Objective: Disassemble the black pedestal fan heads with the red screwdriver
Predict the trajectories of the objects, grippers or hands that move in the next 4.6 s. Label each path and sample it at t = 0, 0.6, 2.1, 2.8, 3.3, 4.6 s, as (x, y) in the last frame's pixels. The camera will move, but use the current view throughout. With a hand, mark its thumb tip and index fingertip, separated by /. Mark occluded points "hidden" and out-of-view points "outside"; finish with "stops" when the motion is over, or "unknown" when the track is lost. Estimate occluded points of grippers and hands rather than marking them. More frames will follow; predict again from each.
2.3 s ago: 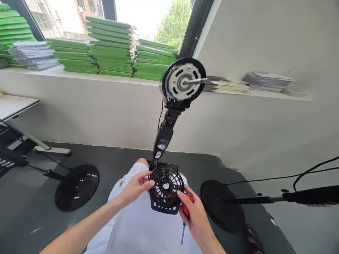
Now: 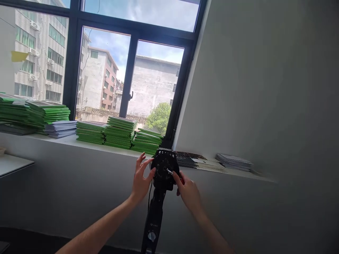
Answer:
black slotted plastic motor cover: (164, 169) (165, 172) (163, 170) (167, 163) (167, 163) (167, 172)
left hand: (154, 167)/(154, 160) (158, 168)/(156, 157) (153, 170)/(150, 156) outside outside (164, 182)/(161, 156)
right hand: (172, 171)/(173, 179) (175, 171)/(174, 170) (181, 175)/(181, 168) outside outside unknown

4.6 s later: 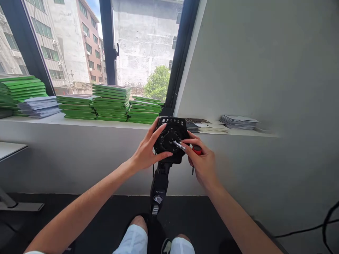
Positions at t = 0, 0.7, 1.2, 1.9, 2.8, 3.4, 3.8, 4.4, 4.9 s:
black slotted plastic motor cover: (172, 140) (171, 141) (170, 140) (169, 140) (168, 136) (167, 137) (168, 137) (168, 134) (167, 134)
red-handled screwdriver: hidden (195, 150) (194, 147) (190, 149) (187, 151) (226, 135) (215, 135) (201, 141) (199, 138)
left hand: (171, 153)/(165, 124) (168, 145)/(165, 124) (167, 143)/(164, 123) (163, 140)/(167, 130) (174, 138)/(177, 136) (173, 138)/(176, 137) (174, 138)/(176, 137) (173, 135)/(175, 126) (171, 140)/(161, 110)

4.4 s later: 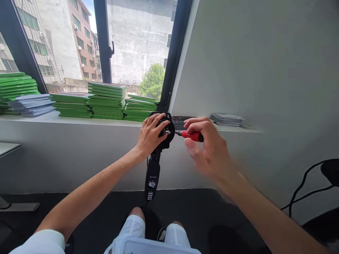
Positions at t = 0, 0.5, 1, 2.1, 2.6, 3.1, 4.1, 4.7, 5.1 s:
red-handled screwdriver: (191, 135) (190, 133) (196, 130) (195, 131) (194, 134) (192, 132) (193, 134) (190, 130) (193, 134)
left hand: (167, 131)/(169, 123) (165, 135)/(156, 108) stops
right hand: (189, 136)/(187, 136) (188, 134)/(193, 128) (191, 128)/(202, 128) (187, 128)/(198, 132) (189, 130)/(199, 133) (187, 134)/(194, 128) (186, 133)/(192, 132) (182, 129)/(191, 123) (186, 130)/(203, 136)

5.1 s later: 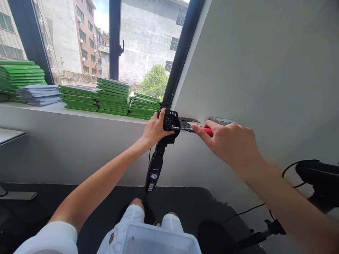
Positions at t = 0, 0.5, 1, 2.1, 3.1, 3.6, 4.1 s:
red-handled screwdriver: (201, 130) (201, 126) (201, 128) (201, 129) (202, 127) (200, 128) (216, 143)
right hand: (195, 126)/(208, 132) (197, 127)/(204, 125) (197, 126)/(203, 126) (198, 125)/(206, 128) (200, 126)/(206, 127) (197, 127)/(211, 128) (211, 148)/(218, 143)

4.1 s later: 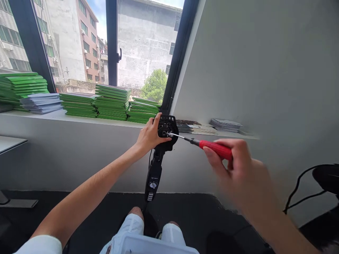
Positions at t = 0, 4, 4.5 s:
red-handled screwdriver: (209, 147) (228, 152) (198, 133)
left hand: (168, 138)/(161, 112) (168, 125)/(169, 125) (167, 125)/(169, 126)
right hand: (204, 152)/(212, 146) (226, 156)/(229, 149) (196, 135)/(199, 134)

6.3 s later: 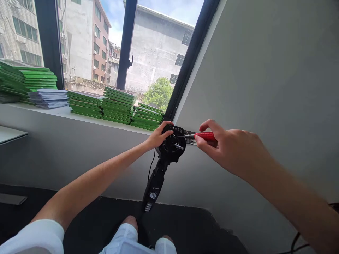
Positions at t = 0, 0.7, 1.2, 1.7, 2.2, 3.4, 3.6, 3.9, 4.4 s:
right hand: (194, 134)/(204, 135) (196, 134)/(205, 134) (197, 136)/(203, 136) (195, 131)/(209, 138) (195, 134)/(200, 131) (197, 143)/(199, 138) (202, 146)/(200, 142) (201, 141)/(213, 141) (194, 139)/(201, 133)

